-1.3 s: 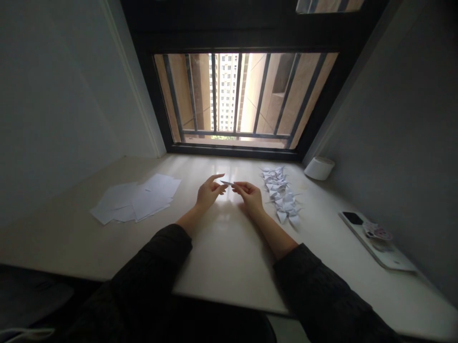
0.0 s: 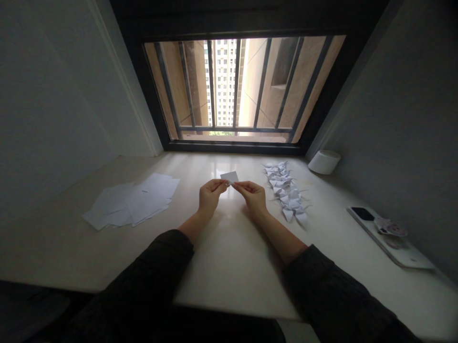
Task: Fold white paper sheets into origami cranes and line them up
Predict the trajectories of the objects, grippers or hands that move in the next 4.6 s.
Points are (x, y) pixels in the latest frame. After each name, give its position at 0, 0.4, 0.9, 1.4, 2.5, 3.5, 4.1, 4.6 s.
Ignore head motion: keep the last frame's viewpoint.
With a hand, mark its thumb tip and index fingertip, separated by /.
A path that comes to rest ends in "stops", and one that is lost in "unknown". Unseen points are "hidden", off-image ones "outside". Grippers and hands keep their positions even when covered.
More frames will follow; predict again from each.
partly folded white origami paper: (230, 178) (230, 178) (230, 178) (230, 178) (232, 180) (228, 180) (225, 189) (231, 183)
right hand: (235, 186)/(236, 184) (235, 187)/(237, 183) (234, 187)/(236, 184) (235, 189)/(238, 187) (235, 187)/(240, 181) (235, 186)/(235, 181) (228, 197)/(227, 184) (230, 192)/(233, 180)

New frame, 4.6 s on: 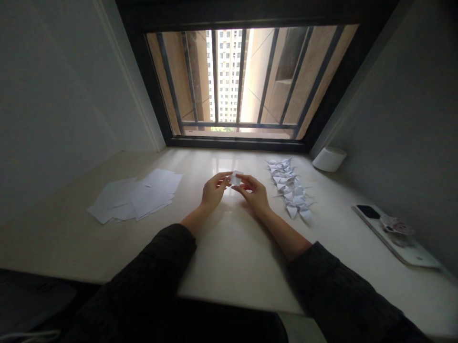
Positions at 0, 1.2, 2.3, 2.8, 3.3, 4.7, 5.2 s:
left hand: (231, 180)/(233, 173) (232, 180)/(229, 175) (232, 178)/(229, 174) (231, 178)/(230, 174) (235, 183)/(229, 174) (237, 183)/(238, 183) (236, 183)/(237, 186)
right hand: (234, 187)/(236, 176) (238, 181)/(239, 181) (238, 181)/(240, 180) (239, 180)/(241, 180) (239, 180)/(244, 181) (245, 179)/(246, 177) (240, 180)/(246, 171)

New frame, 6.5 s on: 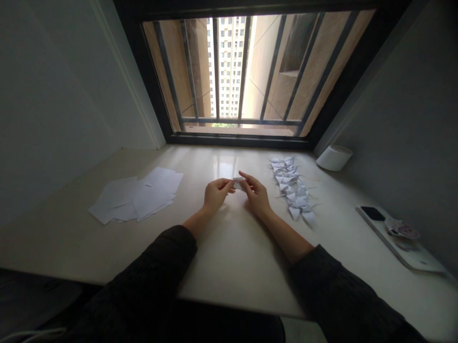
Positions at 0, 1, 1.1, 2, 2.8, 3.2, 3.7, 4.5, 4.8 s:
partly folded white origami paper: (238, 183) (234, 180) (234, 179) (232, 175) (237, 184) (238, 188) (233, 186) (231, 184) (229, 183)
left hand: (236, 181)/(236, 184) (228, 177)/(228, 181) (228, 177)/(228, 180) (235, 178)/(233, 169) (239, 188)/(239, 179) (243, 193)/(243, 187) (237, 192)/(237, 184) (231, 187)/(230, 184) (231, 187)/(232, 185)
right hand: (242, 182)/(240, 173) (236, 186)/(239, 175) (238, 185)/(242, 173) (236, 182)/(236, 184) (243, 186)/(240, 182) (244, 187)/(239, 182) (243, 185)/(243, 182) (237, 191)/(237, 179) (239, 188)/(238, 181)

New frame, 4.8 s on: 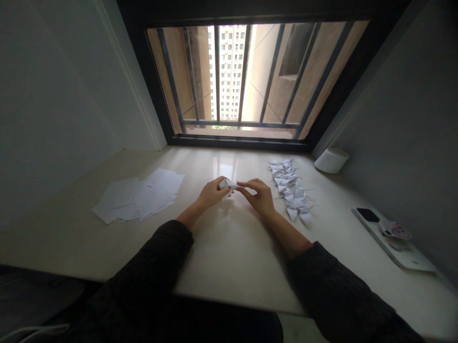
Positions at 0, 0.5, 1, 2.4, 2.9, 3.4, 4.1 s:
left hand: (231, 189)/(232, 186) (234, 189)/(234, 178) (229, 185)/(231, 173) (231, 189)/(240, 176) (240, 194)/(241, 178) (237, 189)/(238, 177) (235, 188)/(232, 169)

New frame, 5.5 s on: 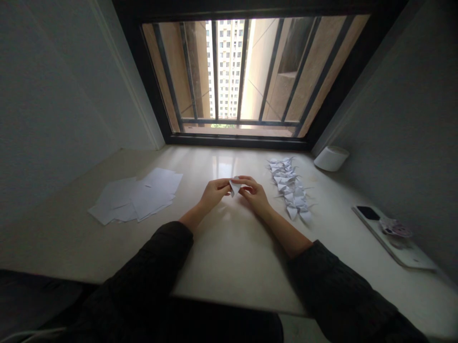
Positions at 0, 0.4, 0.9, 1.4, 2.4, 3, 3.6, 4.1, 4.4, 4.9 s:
left hand: (235, 186)/(238, 181) (234, 184)/(237, 179) (236, 186)/(236, 177) (234, 184)/(234, 179) (236, 184)/(236, 181) (231, 180)/(232, 182) (232, 180)/(233, 177) (234, 181)/(234, 182) (232, 179)/(233, 180) (229, 178)/(231, 176)
right hand: (237, 188)/(234, 181) (239, 186)/(238, 182) (240, 185)/(240, 181) (239, 187)/(239, 184) (239, 183)/(238, 179) (236, 185)/(235, 183) (235, 186)/(233, 190) stops

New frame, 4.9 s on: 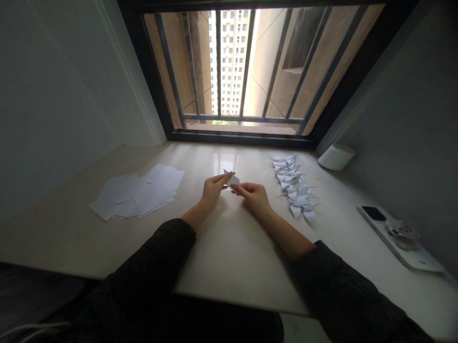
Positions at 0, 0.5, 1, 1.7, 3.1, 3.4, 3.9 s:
left hand: (232, 175)/(234, 174) (227, 172)/(229, 172) (223, 169)/(227, 171) (222, 169)/(227, 172) (234, 173)/(238, 177) stops
right hand: (234, 186)/(233, 189) (233, 187)/(231, 189) (231, 188)/(229, 191) (233, 187)/(230, 191) (245, 182)/(240, 175) (237, 187)/(236, 176) (239, 183)/(238, 178)

